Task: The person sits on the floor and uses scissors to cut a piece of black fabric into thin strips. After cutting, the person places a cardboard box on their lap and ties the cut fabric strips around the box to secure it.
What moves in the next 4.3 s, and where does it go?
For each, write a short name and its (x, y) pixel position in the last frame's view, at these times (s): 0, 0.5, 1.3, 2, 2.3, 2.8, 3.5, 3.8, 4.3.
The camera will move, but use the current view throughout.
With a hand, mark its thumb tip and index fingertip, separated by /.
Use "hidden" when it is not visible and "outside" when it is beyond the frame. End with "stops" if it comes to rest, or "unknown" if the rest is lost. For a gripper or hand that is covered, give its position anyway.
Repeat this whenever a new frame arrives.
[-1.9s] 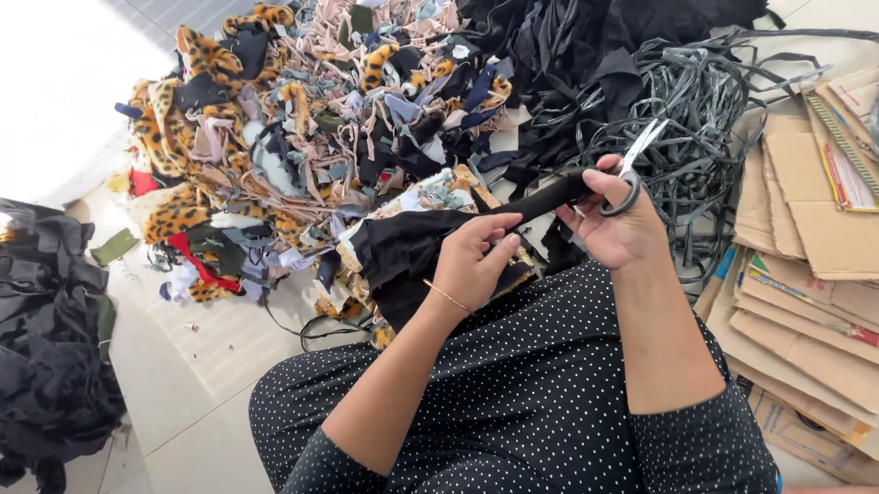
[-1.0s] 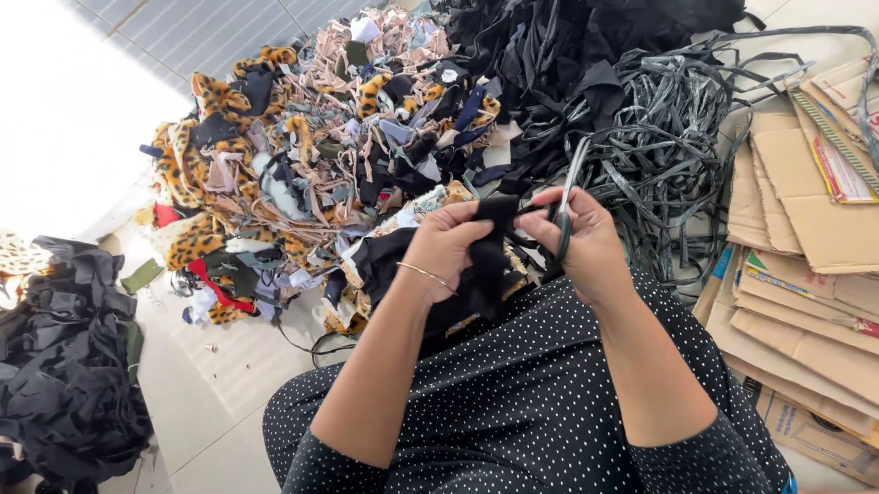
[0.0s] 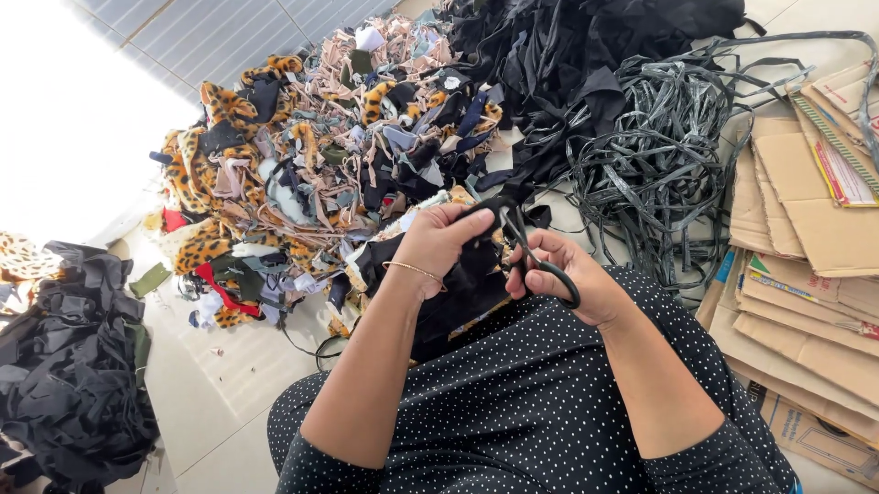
black-handled scissors: (529, 258) (531, 263) (527, 266) (520, 264) (532, 245) (524, 230) (477, 187) (481, 190) (470, 194)
black fabric strip: (488, 220) (487, 228) (488, 238) (491, 248) (498, 250) (456, 224) (402, 230) (402, 227) (397, 235)
left hand: (488, 217)/(486, 217) (502, 228)/(494, 231) (505, 244)/(499, 239) (498, 241)/(502, 245) (498, 225)/(501, 225) (404, 196)/(413, 190) (337, 246)/(322, 238) stops
right hand: (524, 280)/(514, 259) (524, 280)/(513, 264) (505, 287)/(516, 261) (502, 293)/(513, 262) (509, 269)/(518, 238) (491, 257)/(509, 235) (449, 208)/(465, 185) (455, 204)/(468, 181) (463, 221)/(469, 196)

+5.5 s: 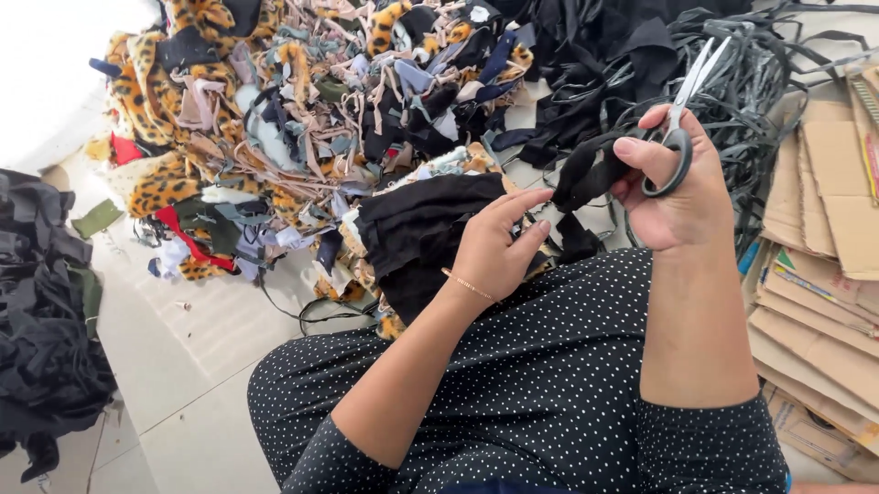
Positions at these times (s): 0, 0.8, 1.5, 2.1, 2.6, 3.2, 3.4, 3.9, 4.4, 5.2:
black-handled scissors: (676, 126) (760, 144) (616, 193) (569, 227) (574, 222) (567, 225) (564, 225) (576, 210) (540, 171) (489, 131)
black fabric strip: (588, 167) (649, 173) (530, 189) (545, 197) (547, 195) (546, 206) (548, 211) (509, 196) (436, 181) (411, 180)
left hand: (542, 229)/(547, 197) (589, 189)/(601, 199) (518, 167)/(515, 157) (547, 188)/(533, 177) (554, 189)/(545, 185) (550, 197)/(545, 191) (549, 203)/(546, 196) (526, 151)/(518, 149) (357, 135)/(355, 146) (361, 208)/(349, 204)
right hand: (629, 148)/(652, 127) (709, 153)/(738, 127) (588, 213)/(594, 187) (566, 244)/(538, 214) (566, 241)/(543, 208) (546, 249)/(544, 227) (541, 257)/(544, 233) (534, 238)/(550, 193) (500, 203)/(519, 179) (473, 155)/(483, 132)

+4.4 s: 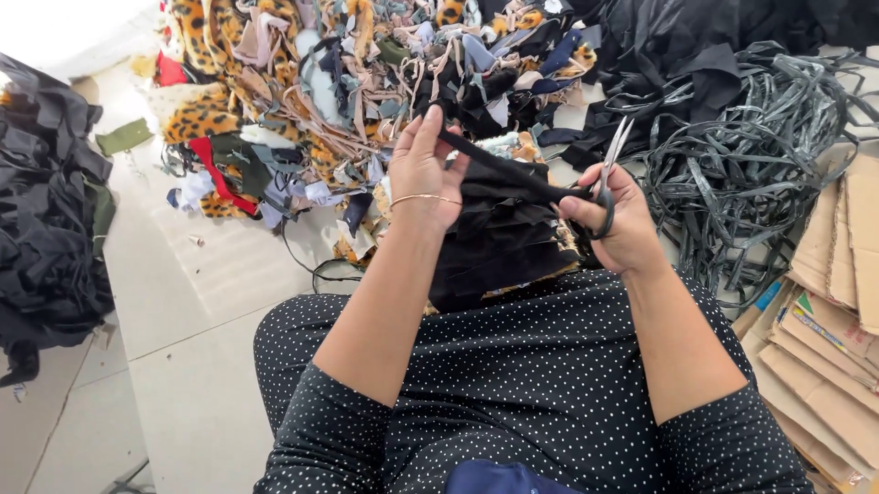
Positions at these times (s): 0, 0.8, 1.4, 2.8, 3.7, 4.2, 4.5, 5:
black-handled scissors: (604, 181) (554, 133) (650, 126) (716, 154) (598, 181) (597, 98) (586, 96) (579, 95)
black fabric strip: (505, 169) (469, 165) (503, 152) hidden hidden hidden hidden hidden
black fabric strip: hidden hidden hidden (577, 198) (495, 207) (479, 146) (484, 145) (503, 146)
left hand: (434, 108)/(428, 118) (409, 182)/(398, 176) (455, 157)/(455, 147) (569, 194)/(577, 199) (419, 227)/(423, 210) (390, 164)/(391, 160) (397, 165)/(392, 164) (424, 152)/(424, 122)
right hand: (556, 205)/(580, 185) (532, 154)/(548, 132) (626, 158)/(637, 136) (663, 167)/(703, 139) (571, 206)/(580, 178) (578, 126)/(583, 103) (577, 123)/(579, 103) (573, 127)/(575, 105)

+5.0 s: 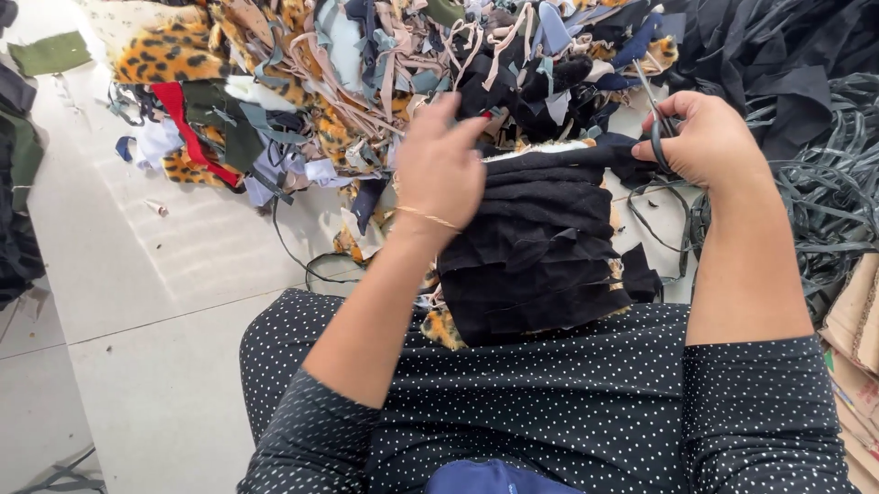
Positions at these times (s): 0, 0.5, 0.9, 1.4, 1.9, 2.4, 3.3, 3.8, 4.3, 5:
black-handled scissors: (658, 121) (617, 122) (634, 128) (612, 133) (616, 136) (616, 138) (586, 138) (652, 206) (626, 198) (637, 228)
black fabric strip: (556, 159) (597, 158) (593, 158) (597, 156) (590, 158) (578, 160) (553, 158) hidden hidden hidden
left hand: (477, 159)/(484, 123) (600, 219)/(571, 149) (601, 218)/(568, 155) (604, 199)/(571, 164) (577, 151)/(557, 180) (551, 162)/(546, 123) (539, 182)/(513, 149) (621, 227)/(594, 165) (689, 230)/(703, 200) (792, 302)/(764, 236)
right hand: (643, 155)/(650, 130) (621, 174)/(628, 149) (623, 167)/(636, 142) (604, 161)/(622, 138) (616, 163)/(632, 141) (614, 141)/(649, 124) (588, 155)/(609, 133) (650, 237)/(675, 217) (659, 268)/(681, 226) (727, 266)/(729, 250)

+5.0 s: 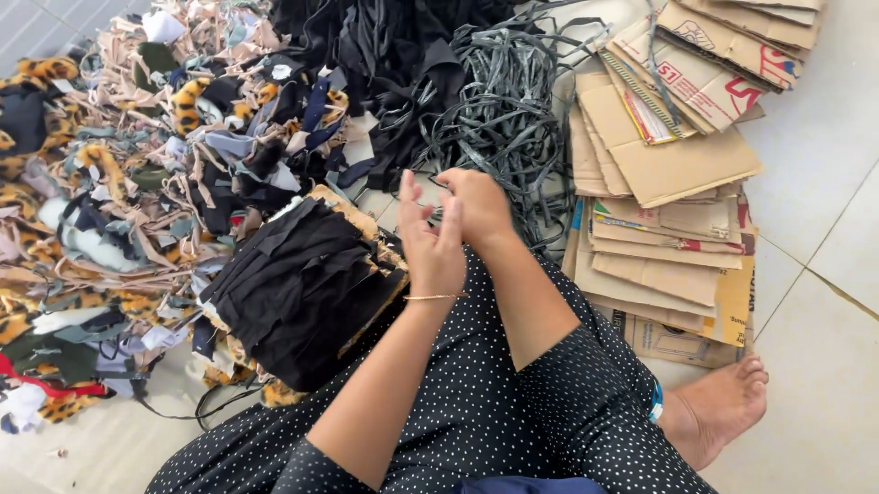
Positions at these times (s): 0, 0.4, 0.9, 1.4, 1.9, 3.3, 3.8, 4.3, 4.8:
cardboard piece with red logo: (669, 220) (669, 220) (669, 220) (674, 213) (550, 226) (269, 278) (277, 277) (287, 284) (284, 286)
left hand: (456, 204)/(410, 174) (604, 251)/(576, 191) (587, 260)/(559, 203) (580, 258)/(562, 216) (543, 253)/(531, 211) (211, 350)/(171, 333) (297, 325)/(236, 278) (297, 335)/(251, 287) (310, 324)/(263, 274)
right hand: (445, 199)/(443, 186) (604, 231)/(604, 222) (592, 219)/(619, 199) (608, 208)/(618, 217) (597, 283)/(595, 265) (327, 249)/(320, 230) (265, 285)/(244, 271) (290, 304)/(264, 282) (383, 239)/(382, 229)

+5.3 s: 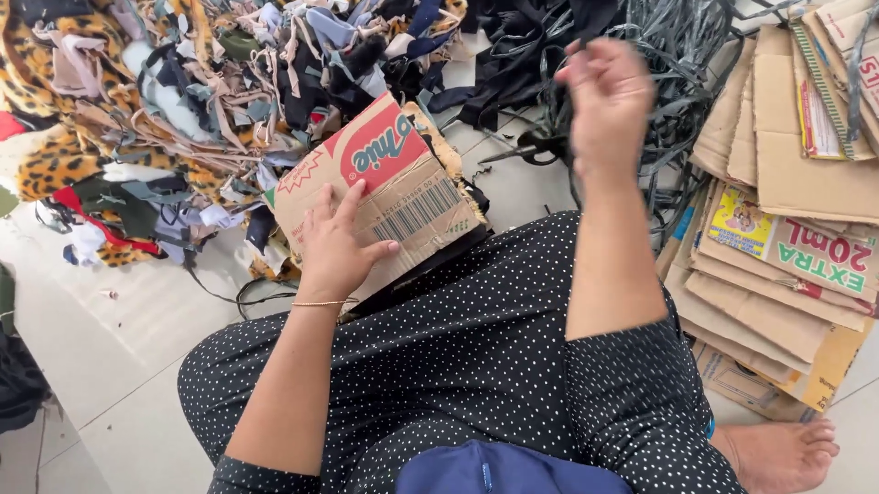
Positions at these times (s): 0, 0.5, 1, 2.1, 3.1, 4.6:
cardboard piece with red logo: (374, 196) (373, 195) (375, 196) (374, 186) (344, 203) (374, 197)
gray plastic string: (566, 89) (640, 64) (466, 121) (478, 182) (300, 183) (347, 235)
left hand: (395, 250)/(361, 186) (395, 246)/(363, 182) (402, 244)/(362, 179) (399, 238)/(358, 174) (405, 213)/(360, 180) (341, 227)/(289, 206)
right hand: (572, 61)/(580, 49) (867, 36)/(847, 19) (466, 134)/(467, 130) (488, 174)/(489, 168) (349, 197)/(341, 188) (323, 208)/(315, 195)

